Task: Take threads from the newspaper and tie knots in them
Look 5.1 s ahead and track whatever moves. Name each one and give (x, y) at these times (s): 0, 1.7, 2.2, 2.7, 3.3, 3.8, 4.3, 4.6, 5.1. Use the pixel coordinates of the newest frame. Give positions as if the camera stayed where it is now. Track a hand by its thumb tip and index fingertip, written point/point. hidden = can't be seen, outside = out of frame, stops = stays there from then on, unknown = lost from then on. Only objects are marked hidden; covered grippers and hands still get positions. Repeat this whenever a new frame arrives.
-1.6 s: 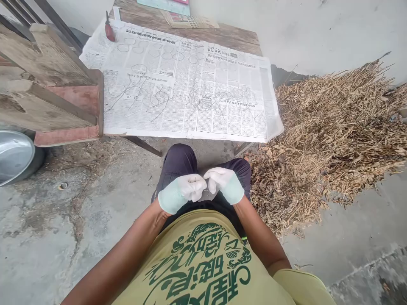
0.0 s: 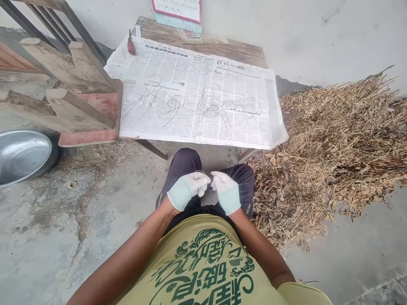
thin thread: (205, 173) (207, 178) (213, 171) (213, 175) (217, 181) stops
left hand: (211, 178)/(205, 189) (208, 182)/(208, 187) (210, 176)/(210, 182) (212, 180)/(215, 184) (216, 190)/(216, 175) (213, 184)/(213, 178) unknown
right hand: (216, 177)/(210, 173) (215, 179)/(208, 179) (219, 175)/(213, 178) (219, 173)/(215, 175) (223, 171)/(218, 173) (220, 172)/(214, 173) (221, 172)/(215, 173) (221, 173)/(215, 170) (219, 176)/(212, 174)

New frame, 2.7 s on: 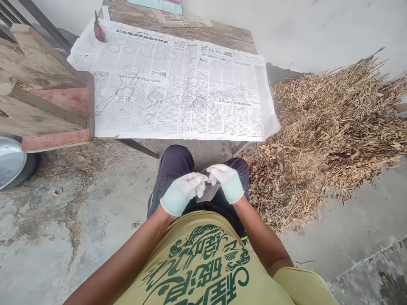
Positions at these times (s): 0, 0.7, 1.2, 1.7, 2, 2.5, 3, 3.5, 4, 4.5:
thin thread: (205, 171) (209, 177) (207, 176) (208, 175) (208, 176) (206, 176) (204, 173) (205, 182) (206, 170) (206, 167)
left hand: (203, 176)/(207, 180) (209, 186)/(208, 171) (206, 180)/(206, 174) unknown
right hand: (211, 169)/(207, 171) (215, 167)/(210, 168) (212, 168)/(206, 169) (212, 168)/(207, 169) (212, 169)/(206, 166) (210, 172)/(203, 171) (209, 172)/(205, 172) (208, 177)/(209, 183) (211, 167)/(209, 170) (211, 164)/(209, 169)

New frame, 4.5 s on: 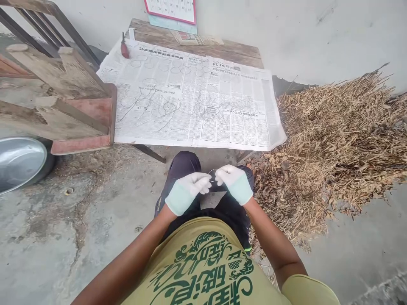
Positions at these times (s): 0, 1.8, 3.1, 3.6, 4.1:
left hand: (208, 178)/(210, 180) (180, 171)/(183, 174) (182, 171)/(185, 174) (184, 171)/(186, 173) (196, 169)/(197, 169)

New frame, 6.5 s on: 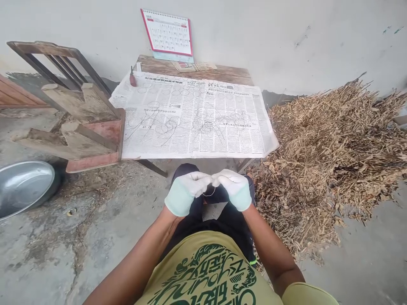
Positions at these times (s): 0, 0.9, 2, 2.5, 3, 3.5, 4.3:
thin thread: (209, 191) (202, 223) (204, 202) (204, 174) (198, 175) (196, 181) (201, 189)
left hand: (213, 178)/(211, 182) (207, 212)/(202, 218) (204, 196)/(206, 190) (206, 186)/(210, 183) (205, 181)/(208, 184) (207, 186)/(202, 198) (207, 189)/(206, 193)

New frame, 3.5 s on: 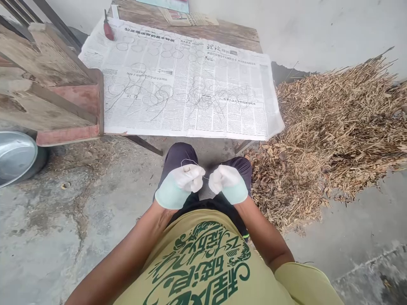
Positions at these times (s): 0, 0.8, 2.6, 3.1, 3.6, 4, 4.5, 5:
thin thread: (192, 163) (198, 170) (191, 165) (193, 168) stops
left hand: (204, 168)/(198, 180) (203, 171)/(203, 175) (201, 172)/(198, 178) (205, 176)/(199, 187) stops
right hand: (219, 167)/(217, 183) (215, 166)/(209, 161) (210, 176)/(204, 174) (212, 169)/(203, 167) (206, 170)/(203, 164) (209, 168)/(205, 173) (209, 171)/(209, 181) (207, 174)/(205, 179)

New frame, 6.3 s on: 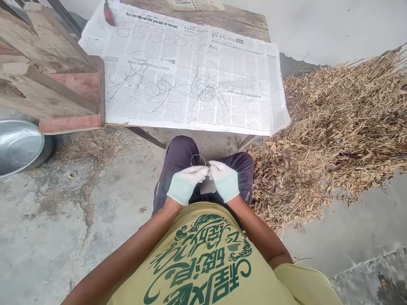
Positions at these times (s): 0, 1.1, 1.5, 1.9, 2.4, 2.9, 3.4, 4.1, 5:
thin thread: (198, 158) (199, 156) (204, 155) (204, 157) (204, 165) (205, 170) (203, 178) (205, 177) (204, 172)
left hand: (209, 169)/(207, 168) (200, 159)/(205, 162) (203, 159)/(209, 161) (205, 163)/(208, 169) (210, 168)/(205, 180) (208, 182)/(208, 184) (203, 186)/(205, 190) (205, 181)/(199, 190) (199, 177)/(194, 187)
right hand: (212, 167)/(206, 163) (210, 170)/(202, 169) (212, 170)/(206, 164) (212, 170)/(206, 165) (211, 168)/(208, 168) (210, 168)/(206, 168) (202, 173)/(196, 177) (211, 170)/(202, 174) (209, 163)/(202, 159)

